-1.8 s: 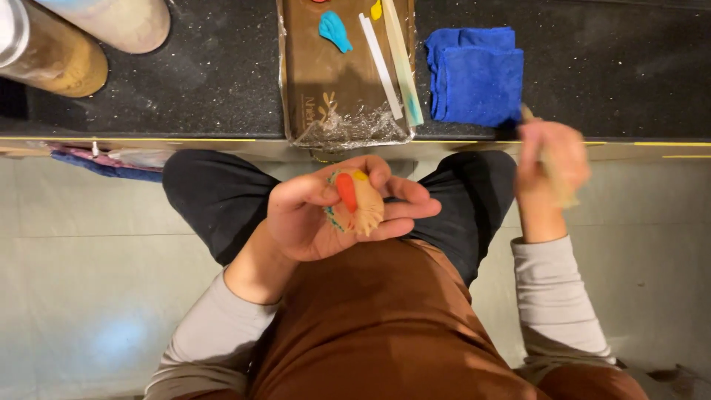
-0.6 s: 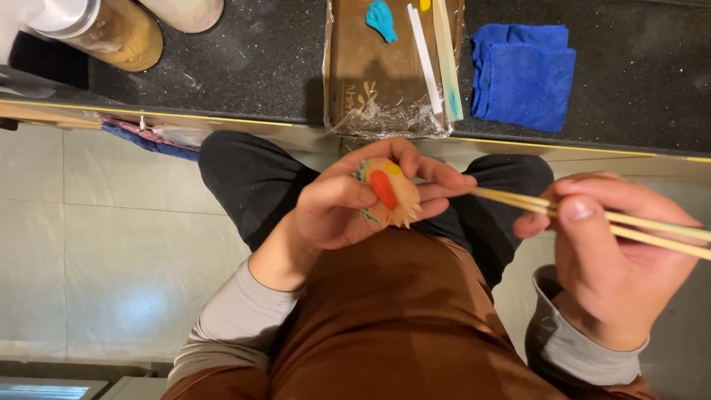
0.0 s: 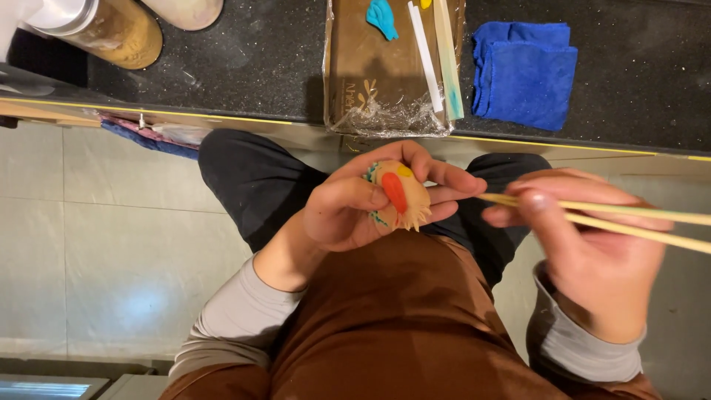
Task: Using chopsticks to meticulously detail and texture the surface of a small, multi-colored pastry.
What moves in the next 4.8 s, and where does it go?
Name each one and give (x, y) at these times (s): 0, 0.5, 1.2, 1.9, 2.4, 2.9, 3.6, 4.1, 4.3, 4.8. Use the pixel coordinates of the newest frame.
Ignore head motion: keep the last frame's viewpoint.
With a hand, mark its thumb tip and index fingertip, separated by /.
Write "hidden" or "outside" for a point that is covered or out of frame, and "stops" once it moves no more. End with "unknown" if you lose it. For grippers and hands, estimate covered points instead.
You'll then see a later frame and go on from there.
pair of wooden chopsticks: (600, 217) (589, 227) (578, 221) (573, 216) (570, 214) (569, 212) (568, 212) (565, 214) (562, 214) (552, 219)
right hand: (528, 192)/(517, 198) (563, 205)/(541, 206) (544, 198)/(520, 201) (534, 195)/(511, 199) (532, 193)/(507, 194) (533, 187)/(507, 190) (534, 188)/(510, 193) (534, 192)/(507, 193) (535, 190)/(506, 191) (533, 192)/(503, 198)

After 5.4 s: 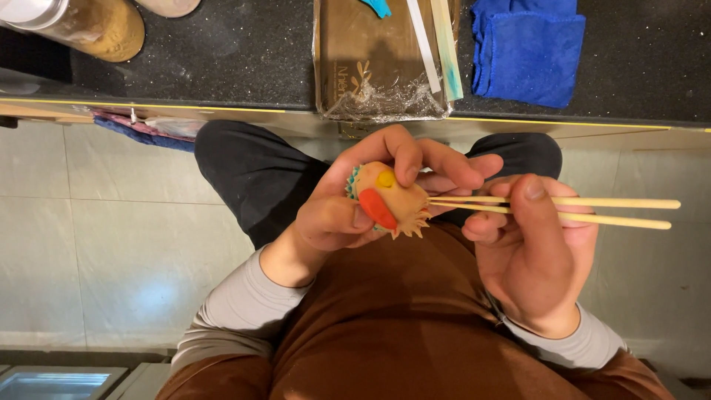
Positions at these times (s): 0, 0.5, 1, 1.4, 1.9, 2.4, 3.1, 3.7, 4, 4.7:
multi-colored pastry: (389, 199) (392, 200) (388, 198) (390, 195) (390, 193) (387, 152) (402, 136) (415, 118) (415, 128) (411, 129)
pair of wooden chopsticks: (552, 208) (554, 211) (557, 208) (557, 207) (555, 205) (630, 135) (614, 113) (590, 247) (524, 251) (514, 252)
left hand: (378, 218)/(402, 186) (383, 221)/(405, 187) (378, 218)/(402, 186) (382, 212)/(403, 183) (379, 208)/(406, 180) (386, 159)/(403, 136) (375, 111)/(403, 107) (382, 96)/(409, 76) (384, 106)/(408, 96) (384, 109)/(408, 98)
right hand: (531, 183)/(504, 190) (529, 187)/(498, 196) (532, 183)/(505, 188) (534, 182)/(506, 186) (536, 180)/(508, 183) (626, 103)/(605, 104) (593, 78)/(583, 82) (570, 214)/(559, 190) (488, 212)/(495, 189) (482, 213)/(491, 191)

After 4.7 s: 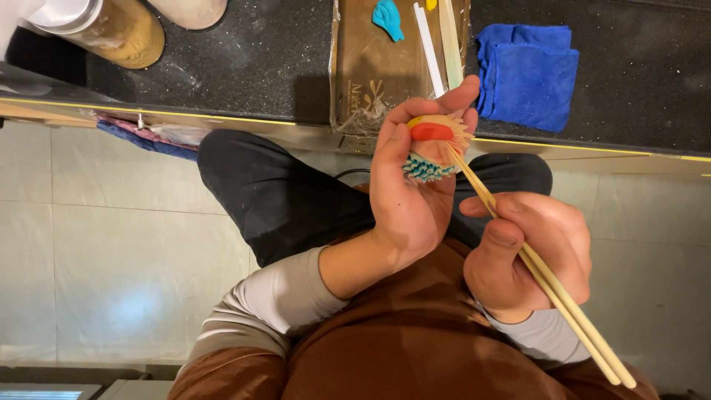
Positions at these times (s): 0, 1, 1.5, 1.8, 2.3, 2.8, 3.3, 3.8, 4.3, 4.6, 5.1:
multi-colored pastry: (434, 147) (434, 146) (431, 142) (424, 133) (415, 93) (426, 107) (437, 117) (443, 131) (430, 111) (428, 111) (429, 118)
pair of wooden chopsticks: (534, 263) (532, 264) (547, 267) (597, 235) (592, 149) (527, 148) (536, 137) (548, 115) (548, 228) (592, 212) (596, 179)
left hand: (410, 127)/(433, 118) (408, 126)/(432, 116) (405, 125)/(429, 113) (391, 112)/(427, 80) (388, 59)/(420, 20) (400, 74)/(446, 35) (409, 88)/(455, 52) (417, 114)/(466, 84) (401, 96)/(445, 52) (400, 96)/(439, 54) (396, 103)/(436, 53)
right hand: (506, 226)/(511, 206) (500, 224)/(503, 207) (517, 226)/(506, 208) (577, 207)/(558, 195) (572, 133)/(551, 141) (514, 142)/(469, 110) (518, 142)/(480, 109) (516, 131)/(480, 108) (459, 213)/(454, 202) (486, 204)/(481, 201) (570, 144)/(554, 151)

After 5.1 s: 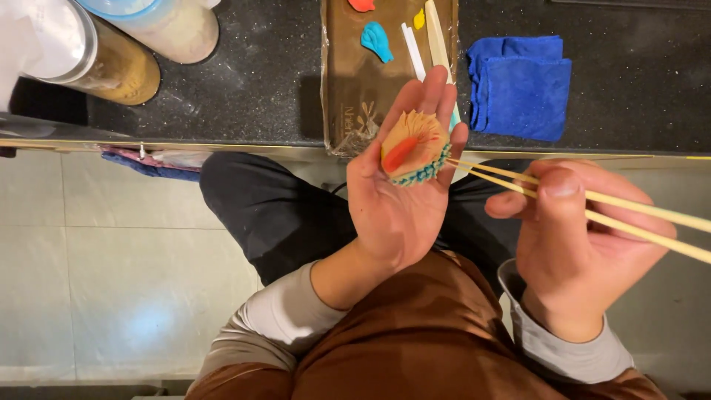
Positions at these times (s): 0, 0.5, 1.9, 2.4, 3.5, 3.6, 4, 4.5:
pair of wooden chopsticks: (584, 204) (569, 203) (561, 212) (561, 217) (566, 224) (566, 224) (568, 231) (564, 237)
left hand: (381, 135)/(419, 84) (379, 154)/(424, 97) (380, 154)/(419, 100) (379, 157)/(420, 103) (386, 159)/(413, 99) (386, 159)/(412, 99) (385, 158)/(413, 100) (385, 167)/(411, 107)
right hand: (557, 170)/(542, 176) (541, 167)/(522, 173) (528, 176)/(511, 175) (526, 176)/(510, 180) (529, 178)/(506, 187) (529, 178)/(510, 182) (526, 180)/(499, 196) (519, 189)/(480, 198)

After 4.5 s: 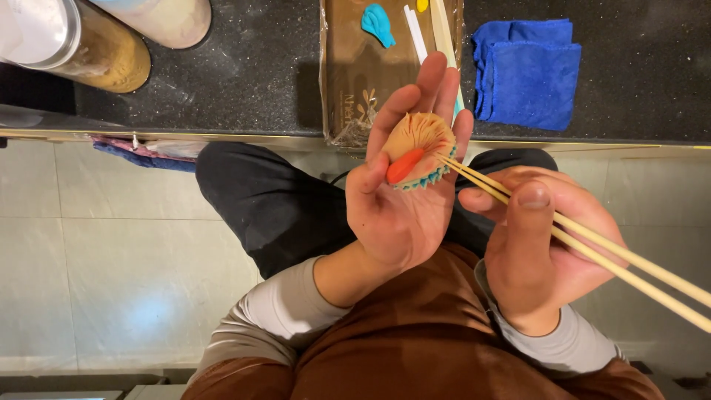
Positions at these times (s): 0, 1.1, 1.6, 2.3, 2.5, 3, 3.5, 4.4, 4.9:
multi-colored pastry: (419, 150) (423, 151) (424, 154) (444, 177) (452, 185) (452, 186) (447, 184) stops
pair of wooden chopsticks: (577, 233) (581, 233) (630, 124) (648, 131) (683, 144) (622, 285) (604, 294) (567, 300) (563, 297)
left hand: (388, 160)/(417, 95) (394, 157)/(419, 97) (393, 148)/(431, 104) (421, 154)/(475, 125) (430, 162)/(485, 134) (434, 163)/(487, 136) (429, 161)/(483, 130) (420, 168)/(458, 118) (422, 170)/(458, 119)
right hand: (530, 183)/(487, 192) (543, 188)/(515, 196) (599, 89)/(590, 97) (614, 102)/(610, 109) (688, 114)/(665, 119) (571, 263)/(565, 229) (545, 256)/(540, 227) (529, 259)/(532, 239) (524, 254)/(526, 234)

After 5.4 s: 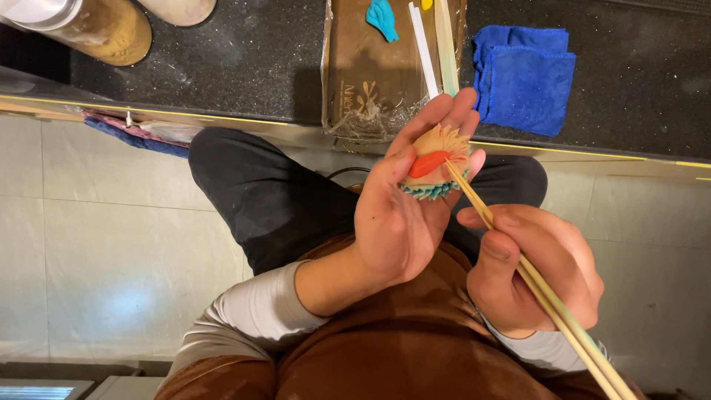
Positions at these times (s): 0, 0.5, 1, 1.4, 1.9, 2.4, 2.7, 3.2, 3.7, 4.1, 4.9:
multi-colored pastry: (435, 163) (433, 160) (433, 161) (433, 162) (418, 154) (416, 144) (417, 121) (425, 100) (424, 124) (432, 130) (444, 154)
pair of wooden chopsticks: (538, 283) (531, 282) (527, 284) (526, 288) (631, 141) (642, 145) (622, 162) (614, 165) (532, 150) (525, 147) (525, 138)
left hand: (413, 154)/(447, 102) (410, 149)/(444, 100) (407, 149)/(442, 101) (403, 151)/(441, 101) (384, 131)/(437, 92) (381, 118)/(431, 85) (379, 99)/(421, 57) (388, 76)/(444, 38) (395, 93)/(449, 62) (404, 107)/(451, 74) (415, 139)/(451, 113)
right hand: (504, 236)/(506, 219) (500, 237)/(502, 219) (497, 242)/(499, 226) (496, 247)/(497, 230) (606, 99)/(595, 102) (620, 109)/(612, 116) (590, 109)/(579, 120) (597, 139)/(571, 141) (520, 155)/(466, 123) (518, 150)/(467, 127) (515, 147)/(471, 140)

